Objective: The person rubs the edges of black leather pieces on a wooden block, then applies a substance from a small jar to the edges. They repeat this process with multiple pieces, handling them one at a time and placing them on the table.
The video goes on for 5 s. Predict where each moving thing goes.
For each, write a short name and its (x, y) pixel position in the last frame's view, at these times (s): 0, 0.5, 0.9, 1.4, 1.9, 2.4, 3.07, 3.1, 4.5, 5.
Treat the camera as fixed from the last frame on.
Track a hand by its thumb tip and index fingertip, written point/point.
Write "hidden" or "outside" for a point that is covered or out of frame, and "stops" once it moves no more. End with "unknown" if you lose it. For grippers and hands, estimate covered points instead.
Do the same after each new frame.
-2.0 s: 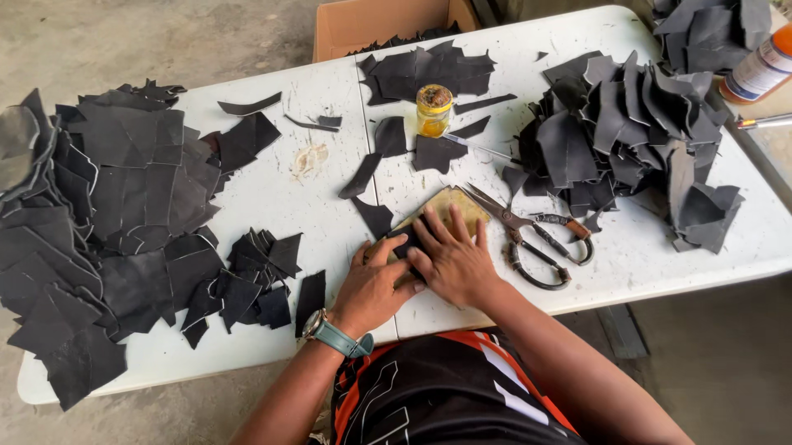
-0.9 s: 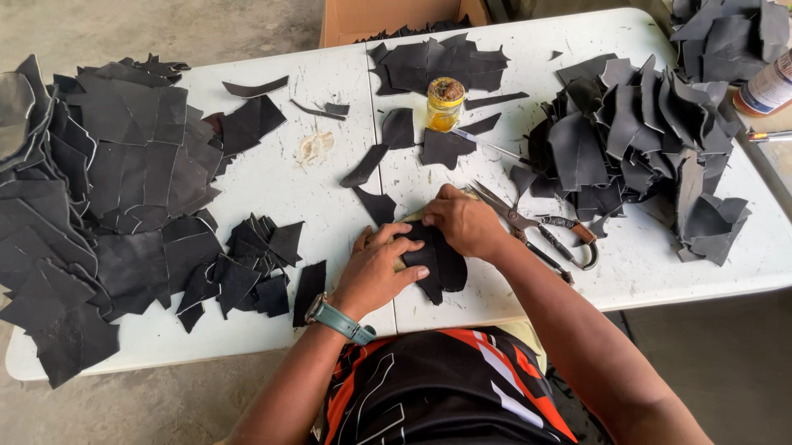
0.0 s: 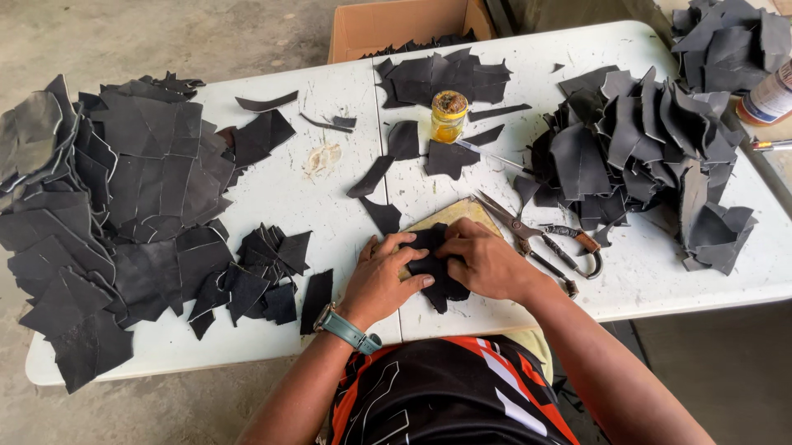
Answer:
black leather patchwork piece: (436, 267) (429, 256) (430, 253) (438, 259) (433, 255) (458, 270) (647, 123) (643, 116) stops
flat wooden block: (450, 226) (450, 226) (450, 226) (450, 226) (450, 226) (450, 226) (442, 244) (442, 251) (422, 258) (423, 258)
short black leather strip: (371, 177) (371, 177) (371, 177) (371, 177) (371, 177) (371, 177) (371, 177) (371, 177) (383, 193) (380, 216)
left hand: (430, 280)/(424, 258) (428, 280)/(423, 256) (427, 280)/(424, 257) (430, 280)/(424, 254) (428, 283)/(403, 231) (453, 233)/(455, 227) (444, 290)/(443, 273) (436, 293)/(434, 276) (387, 218)/(381, 210) (378, 237)/(375, 226)
right hand: (454, 261)/(439, 245) (439, 276)/(436, 237) (443, 275)/(439, 239) (458, 290)/(450, 254) (454, 275)/(466, 243) (473, 250)/(472, 239) (669, 99)/(715, 59) (667, 103)/(717, 56) (439, 288)/(433, 253) (438, 290)/(433, 256)

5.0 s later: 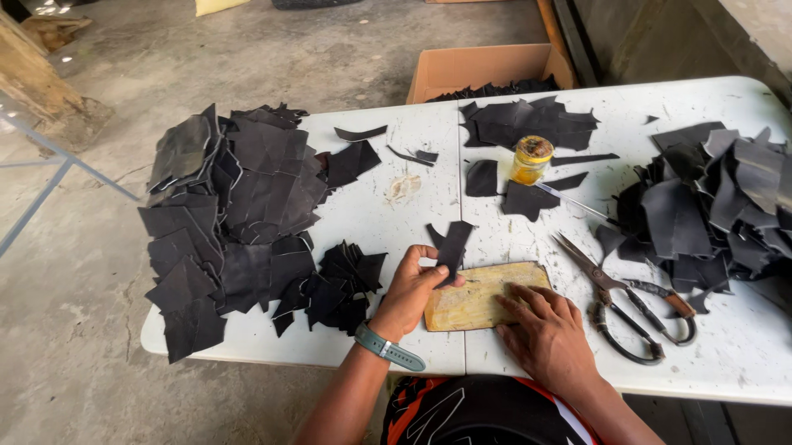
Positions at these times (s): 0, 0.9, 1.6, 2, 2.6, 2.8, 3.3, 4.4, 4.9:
flat wooden block: (486, 297) (484, 302) (484, 305) (484, 305) (484, 305) (484, 305) (496, 309) stops
short black leather strip: (453, 251) (433, 248) (433, 248) (433, 248) (433, 248) (433, 248) hidden (441, 241) (517, 267)
small rounded black leather piece: (481, 178) (481, 178) (461, 181) (431, 201) stops
angular black leather piece: (527, 200) (527, 200) (520, 198) (513, 203) (498, 222) (452, 269) (412, 238) (436, 333) (442, 313)
long narrow black leather strip: (563, 183) (563, 183) (563, 183) (546, 179) (546, 205) stops
left hand: (445, 270)/(443, 258) (413, 174)/(412, 170) (454, 182)/(447, 172) (431, 246)/(427, 223) (463, 302)/(454, 269) (441, 271)/(439, 262) (388, 250)/(388, 242) (417, 327)/(419, 317) (428, 302)/(425, 298)
right hand: (501, 332)/(499, 297) (510, 333)/(511, 307) (522, 226)/(522, 196) (528, 208)/(525, 192) (496, 233)/(508, 225) (453, 280)/(461, 269) (489, 323)/(487, 280) (443, 250)/(439, 237) (535, 284)/(522, 252)

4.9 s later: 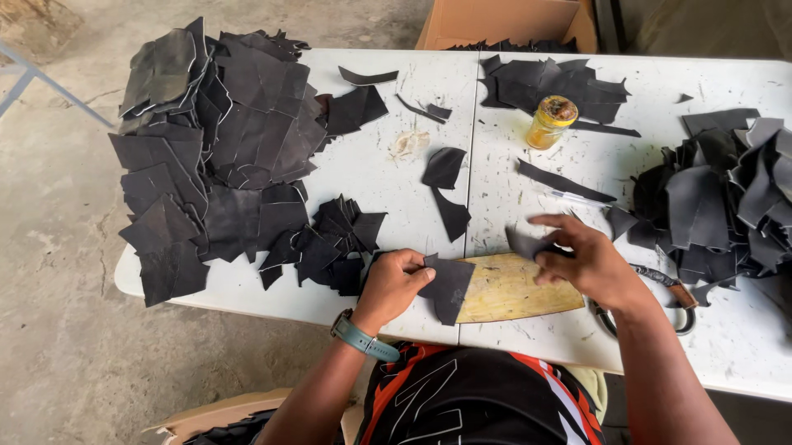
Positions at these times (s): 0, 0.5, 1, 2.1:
short black leather strip: (532, 245) (513, 285) (503, 278) (522, 260)
angular black leather piece: (447, 284) (450, 277) (447, 273) (423, 249)
left hand: (433, 272)/(428, 268) (435, 262)/(429, 249) (443, 274)/(431, 251) (414, 246)/(409, 231)
right hand: (545, 263)/(535, 230) (512, 285)/(519, 265) (513, 296)/(510, 273) (523, 280)/(526, 257)

